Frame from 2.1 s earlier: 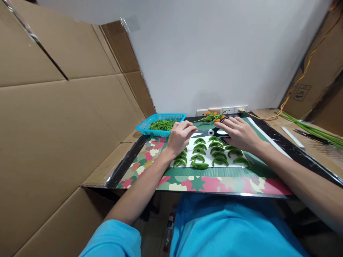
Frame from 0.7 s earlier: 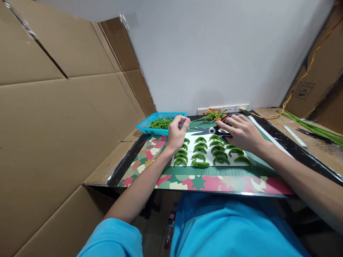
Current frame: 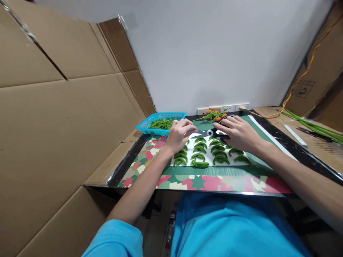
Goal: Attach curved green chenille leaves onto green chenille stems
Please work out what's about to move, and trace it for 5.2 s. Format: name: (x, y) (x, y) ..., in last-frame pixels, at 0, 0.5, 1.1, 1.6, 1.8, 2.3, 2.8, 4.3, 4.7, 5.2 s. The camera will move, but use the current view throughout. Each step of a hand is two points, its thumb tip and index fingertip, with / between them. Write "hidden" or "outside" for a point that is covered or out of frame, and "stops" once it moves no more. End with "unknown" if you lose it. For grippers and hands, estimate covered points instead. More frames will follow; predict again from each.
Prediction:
black-handled scissors: (213, 133) (212, 134) (213, 134) (215, 132) (215, 132) (216, 130) (216, 130) (212, 139) (212, 141) (211, 144)
left hand: (196, 130)/(197, 130) (193, 129)/(195, 131) (190, 126)/(192, 128) (189, 123)/(191, 122) (182, 120)/(185, 117) (176, 124)/(179, 124) (173, 118)/(175, 120) (199, 134)/(195, 139) (198, 139)/(193, 143) (197, 143)/(188, 148)
right hand: (223, 133)/(214, 126) (223, 135)/(212, 129) (224, 134)/(212, 129) (226, 132)/(215, 125) (225, 132)/(215, 125) (226, 131)/(215, 124) (226, 131)/(216, 123) (222, 138)/(210, 133) (221, 139)/(210, 133) (221, 141)/(205, 135)

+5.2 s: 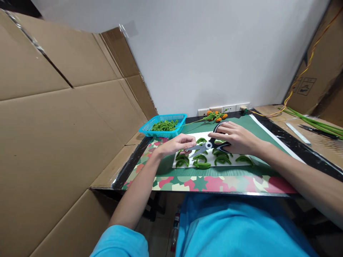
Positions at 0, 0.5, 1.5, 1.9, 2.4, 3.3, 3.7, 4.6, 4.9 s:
black-handled scissors: (212, 145) (212, 144) (232, 126) (233, 127) stops
left hand: (198, 144)/(190, 149) (196, 136)/(189, 142) (182, 121)/(181, 123) (177, 124)/(180, 120) (175, 135)/(182, 133) (181, 138)/(171, 145) (184, 138)/(180, 143) (184, 133)/(184, 134) (184, 133)/(185, 135)
right hand: (222, 142)/(206, 136) (222, 140)/(210, 135) (240, 129)/(232, 121) (239, 131)/(233, 122) (239, 132)/(232, 126) (237, 132)/(231, 127) (239, 132)/(232, 129) (237, 129)/(233, 127) (251, 116)/(250, 113)

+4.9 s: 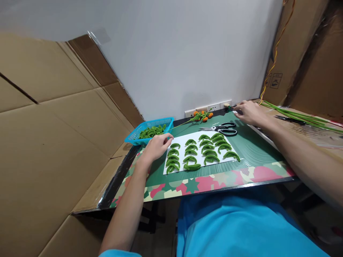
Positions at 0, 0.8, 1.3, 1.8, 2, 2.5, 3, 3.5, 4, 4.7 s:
long green chenille stem: hidden hidden hidden hidden hidden hidden (266, 105) (225, 90) (185, 117) (156, 114)
left hand: (172, 139)/(173, 140) (173, 137)/(173, 139) (173, 136)/(173, 139) (172, 137)/(173, 139) (171, 137)/(173, 139) (171, 138)/(173, 140) (172, 139)/(174, 141) (174, 135)/(177, 133) (180, 119)/(182, 113) (161, 124)/(153, 105)
right hand: (234, 113)/(233, 111) (259, 104)/(267, 99) (259, 106)/(265, 107) (258, 104)/(267, 100) (255, 106)/(264, 97) (253, 110)/(254, 112) (256, 118)/(251, 118) (220, 113)/(210, 107) (206, 130)/(201, 126) (212, 117)/(204, 111)

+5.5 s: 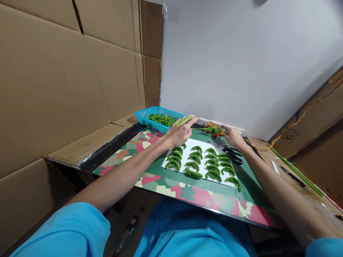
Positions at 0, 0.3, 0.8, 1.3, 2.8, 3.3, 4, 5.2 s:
long green chenille stem: (186, 119) (180, 124) (178, 105) (175, 119) (172, 126) stops
left hand: (190, 129)/(201, 118) (189, 127)/(199, 123) (180, 110)/(181, 111) (178, 120)/(181, 119) (213, 146)/(209, 150) (214, 148)/(211, 151) (220, 152)/(214, 155) (215, 142)/(209, 148)
right hand: (225, 133)/(220, 125) (230, 135)/(225, 133) (235, 136)/(230, 136) (231, 138)/(226, 139) (219, 142)/(218, 141) (218, 143)/(215, 144) (216, 146)/(212, 154) (216, 146)/(209, 143)

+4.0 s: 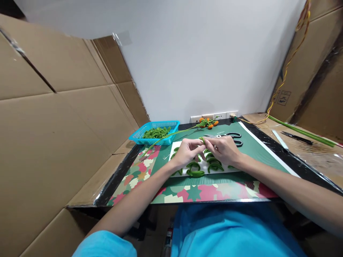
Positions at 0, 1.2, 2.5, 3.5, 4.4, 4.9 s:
left hand: (209, 147)/(208, 151) (203, 139)/(200, 146) (202, 138)/(200, 141) (203, 138)/(199, 145) (204, 143)/(203, 143) (204, 141)/(202, 143)
right hand: (206, 141)/(207, 149) (208, 141)/(200, 141) (207, 144)/(205, 146) (203, 145)/(202, 143) (204, 144)/(207, 145) (204, 143)/(205, 146)

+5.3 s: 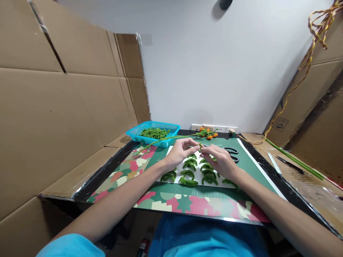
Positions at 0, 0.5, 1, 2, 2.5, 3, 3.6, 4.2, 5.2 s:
left hand: (202, 148)/(199, 148) (203, 147)/(201, 148) (202, 147)/(201, 147) (204, 151)/(202, 149) (209, 153)/(204, 152) (207, 150)/(202, 150) stops

